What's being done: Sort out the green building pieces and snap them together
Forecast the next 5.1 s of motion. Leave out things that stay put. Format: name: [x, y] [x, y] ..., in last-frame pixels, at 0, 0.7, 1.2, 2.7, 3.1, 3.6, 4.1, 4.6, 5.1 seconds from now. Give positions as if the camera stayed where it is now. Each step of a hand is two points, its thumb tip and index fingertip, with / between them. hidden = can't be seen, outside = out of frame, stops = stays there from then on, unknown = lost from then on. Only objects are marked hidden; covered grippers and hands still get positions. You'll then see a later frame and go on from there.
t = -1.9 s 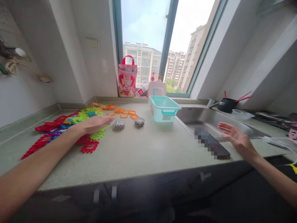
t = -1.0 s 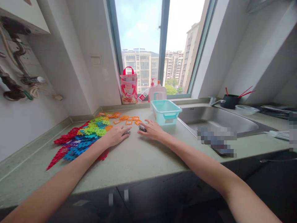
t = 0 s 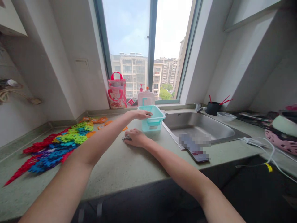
steel wool scrubber: [127, 138] [135, 121] hidden hidden hidden hidden hidden hidden hidden
green square building piece: hidden hidden hidden hidden hidden [83, 139] [99, 138] [103, 143] [103, 143]
left hand: [151, 117]/[152, 115] [111, 123]/[115, 121] [101, 134]/[105, 129] [88, 127]/[91, 125] [83, 142]/[87, 137] [80, 144]/[87, 138] [94, 137]/[101, 139] [85, 141]/[90, 134] [73, 143]/[75, 136]
right hand: [126, 141]/[126, 137] [135, 124]/[132, 120] [147, 119]/[148, 119] [160, 148]/[156, 138] [120, 141]/[116, 138] [123, 141]/[119, 141] [124, 141]/[120, 141] [114, 150]/[111, 141] [113, 153]/[113, 147]

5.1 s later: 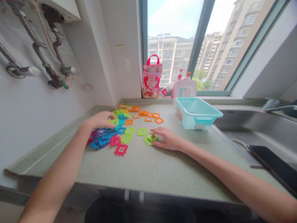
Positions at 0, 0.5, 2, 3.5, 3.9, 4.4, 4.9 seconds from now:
stack of green building pieces: [150, 139] [146, 143] [159, 131] [152, 137] [153, 138] [164, 129] [163, 129]
green square building piece: hidden hidden hidden hidden [117, 115] [118, 113] [148, 136]
green square building piece: [114, 121] [130, 133] [142, 130] hidden hidden hidden hidden
green square building piece: [126, 139] hidden [141, 139] hidden hidden hidden hidden
left hand: [116, 127]/[116, 121] [126, 141]/[131, 134] [143, 134]/[145, 128] [127, 120]/[127, 119] [118, 118]/[117, 115] [120, 116]/[119, 108] [145, 141]/[144, 133]
right hand: [153, 145]/[152, 139] [151, 147]/[147, 141] [159, 135]/[155, 131] [156, 139]/[152, 133] [157, 142]/[152, 134] [166, 133]/[163, 125] [167, 135]/[162, 121]

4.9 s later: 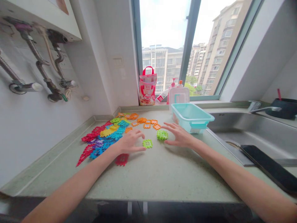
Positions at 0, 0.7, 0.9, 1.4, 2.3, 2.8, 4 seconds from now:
green square building piece: [148, 144] [148, 144] [148, 144] [148, 144] [148, 144] [155, 148] [146, 145]
green square building piece: hidden hidden hidden [115, 120] [149, 143] [148, 153] [147, 159]
left hand: [146, 148]/[145, 140] [113, 121]/[112, 124] [115, 122]/[117, 118] [116, 122]/[119, 118] [144, 141]/[153, 141] [145, 158]/[150, 148] [115, 125]/[114, 124]
right hand: [166, 141]/[161, 127] [152, 203]/[133, 168] [151, 202]/[133, 168] [151, 199]/[134, 166] [157, 143]/[155, 131] [150, 159]/[148, 144] [152, 165]/[146, 159]

